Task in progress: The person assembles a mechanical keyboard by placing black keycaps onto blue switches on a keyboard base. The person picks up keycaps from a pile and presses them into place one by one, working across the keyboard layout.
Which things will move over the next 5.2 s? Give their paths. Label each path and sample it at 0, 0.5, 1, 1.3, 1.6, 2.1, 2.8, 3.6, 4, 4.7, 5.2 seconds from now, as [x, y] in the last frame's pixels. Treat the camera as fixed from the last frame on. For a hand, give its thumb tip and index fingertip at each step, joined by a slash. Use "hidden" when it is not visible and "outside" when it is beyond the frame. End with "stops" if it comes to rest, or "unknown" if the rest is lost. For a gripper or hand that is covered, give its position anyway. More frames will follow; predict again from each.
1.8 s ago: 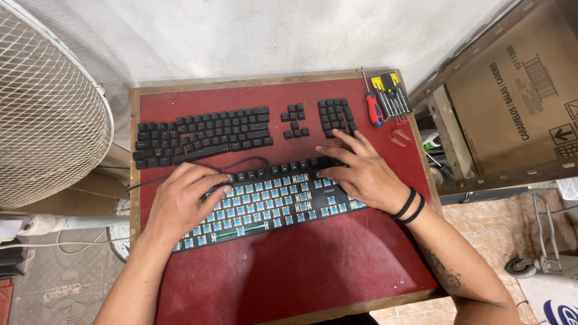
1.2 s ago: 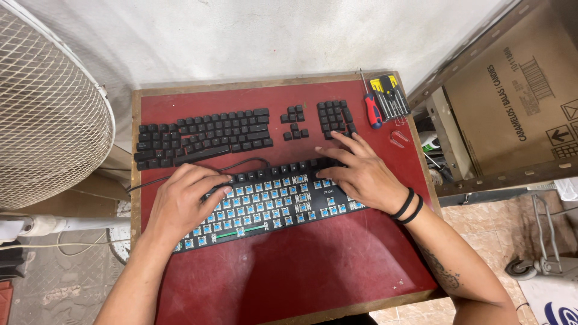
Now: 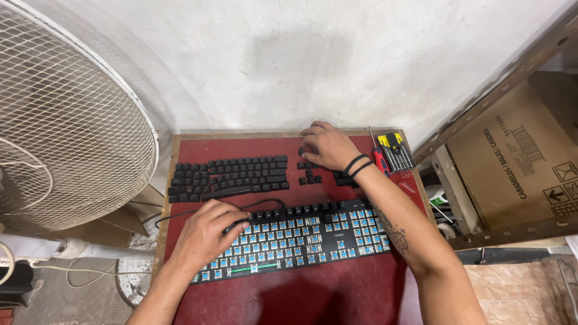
black keycap: [303, 150] [324, 175] [339, 215] stops
black keycap: [318, 157] [318, 157] [318, 157] [318, 157] [318, 157] [318, 157] [318, 157] [318, 157] [318, 157] [322, 156] [350, 210]
right hand: [302, 156]/[304, 148] [323, 179]/[325, 170] [340, 218]/[339, 211] [341, 220]/[339, 214] [346, 216]/[341, 211] [354, 219]/[342, 219] [353, 220]/[340, 220] [339, 173]/[330, 163] [324, 159]/[314, 149] [322, 159]/[321, 154] [350, 215]/[349, 207]

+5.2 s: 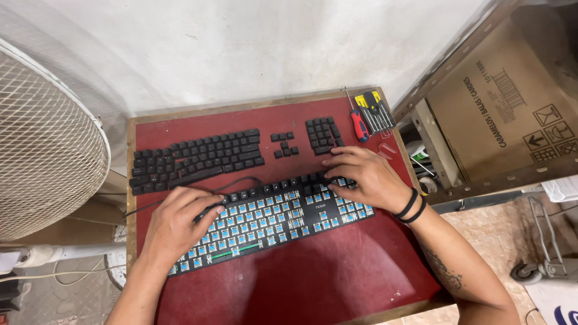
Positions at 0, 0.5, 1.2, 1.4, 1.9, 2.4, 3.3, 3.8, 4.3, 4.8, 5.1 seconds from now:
black keycap: [275, 137] [275, 137] [275, 137] [275, 137] [275, 137] [275, 137] [270, 133] [302, 169] [309, 200] stops
right hand: [328, 185]/[327, 177] [326, 189]/[325, 184] [337, 187]/[326, 188] [338, 186]/[326, 187] [338, 187]/[327, 188] [303, 161]/[296, 144] [271, 137]/[273, 131] [304, 173]/[304, 162] [314, 204]/[313, 195] stops

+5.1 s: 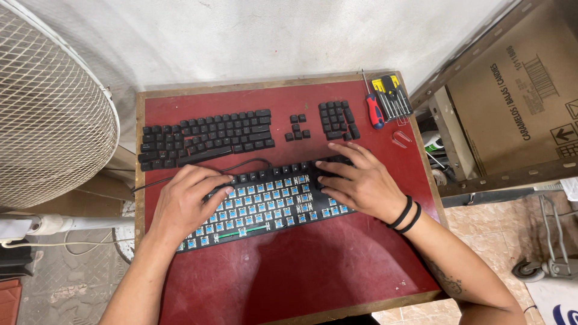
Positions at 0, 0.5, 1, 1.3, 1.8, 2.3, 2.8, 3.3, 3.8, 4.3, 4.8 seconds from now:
black keycap: [294, 118] [294, 118] [294, 118] [294, 118] [294, 118] [294, 118] [290, 113] [328, 173] [329, 183] stops
right hand: [320, 187]/[322, 180] [332, 187]/[322, 186] [335, 187]/[324, 187] [334, 186]/[323, 186] [314, 135]/[307, 125] [295, 115]/[289, 104] [290, 120]/[293, 113] [331, 174]/[331, 165] [330, 187]/[331, 182] [329, 186]/[328, 184] [340, 186]/[335, 184]

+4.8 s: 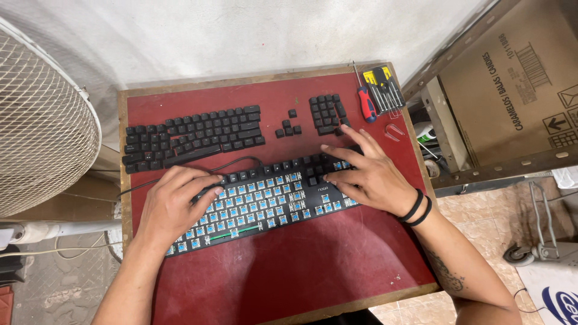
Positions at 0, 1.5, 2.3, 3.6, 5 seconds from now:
black keycap: [292, 113] [292, 113] [290, 109] [331, 175] [331, 177]
right hand: [333, 180]/[327, 178] [336, 172]/[325, 171] [295, 111]/[288, 103] [335, 177]/[335, 169] [344, 179]/[337, 177]

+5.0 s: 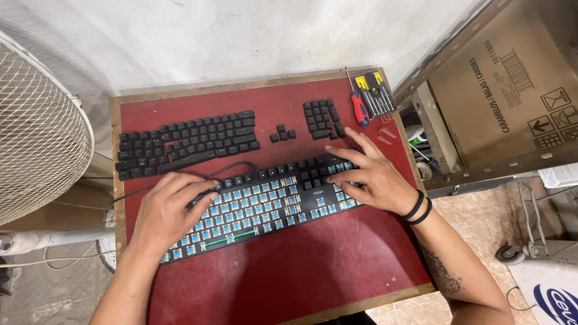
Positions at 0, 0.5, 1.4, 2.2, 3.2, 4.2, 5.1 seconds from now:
black keycap: [281, 128] [281, 128] [281, 128] [278, 115] [320, 198] [323, 202] [323, 202]
right hand: [339, 182]/[332, 181] [340, 184]/[330, 184] [315, 144]/[305, 136] [282, 118]/[279, 106] [324, 202]/[321, 193] [335, 206]/[326, 202] [337, 205]/[328, 203]

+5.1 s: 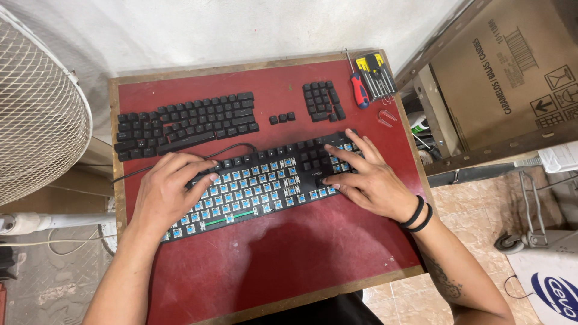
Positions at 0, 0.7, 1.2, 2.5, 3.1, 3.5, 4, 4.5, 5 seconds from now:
black keycap: [291, 116] [291, 116] [291, 116] [331, 188] stops
right hand: [335, 184]/[326, 183] [333, 167]/[327, 163] [296, 122]/[295, 107] [336, 192]/[334, 183] [343, 194]/[339, 178] [342, 202]/[335, 191] [344, 202]/[336, 191] [343, 201]/[336, 191] [340, 179]/[335, 172]

